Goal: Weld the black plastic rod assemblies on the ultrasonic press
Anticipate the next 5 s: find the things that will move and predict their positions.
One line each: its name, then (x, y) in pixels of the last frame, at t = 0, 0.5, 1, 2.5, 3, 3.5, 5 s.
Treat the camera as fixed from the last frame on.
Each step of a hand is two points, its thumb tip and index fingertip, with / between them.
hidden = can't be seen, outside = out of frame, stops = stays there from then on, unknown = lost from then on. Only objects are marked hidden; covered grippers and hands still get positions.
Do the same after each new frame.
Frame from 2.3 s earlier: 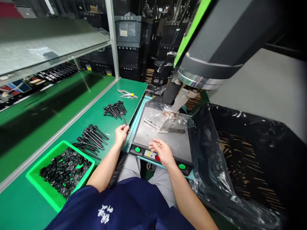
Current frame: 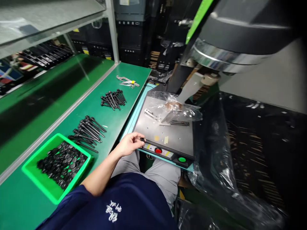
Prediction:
black plastic rod: hidden (185, 167) (152, 149) (158, 153) (165, 149) (186, 138) hidden
small round black cap: (142, 139) (152, 138) (143, 144) (151, 147) (163, 144) (191, 124) hidden
left hand: (146, 144)/(145, 138) (154, 142)/(150, 137) (144, 148)/(145, 142) (151, 150)/(150, 146) (162, 146)/(164, 142) (159, 119)/(154, 116) (165, 116)/(159, 106)

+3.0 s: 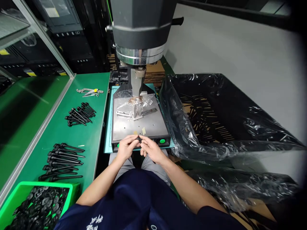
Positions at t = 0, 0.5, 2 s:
black plastic rod: (141, 142) (155, 125) hidden
small round black cap: (139, 138) (154, 111) hidden
left hand: (138, 141)/(139, 136) (128, 118)/(124, 117) (130, 114)/(124, 107)
right hand: (140, 143)/(137, 137) (153, 114)/(154, 113) (139, 103)/(139, 98)

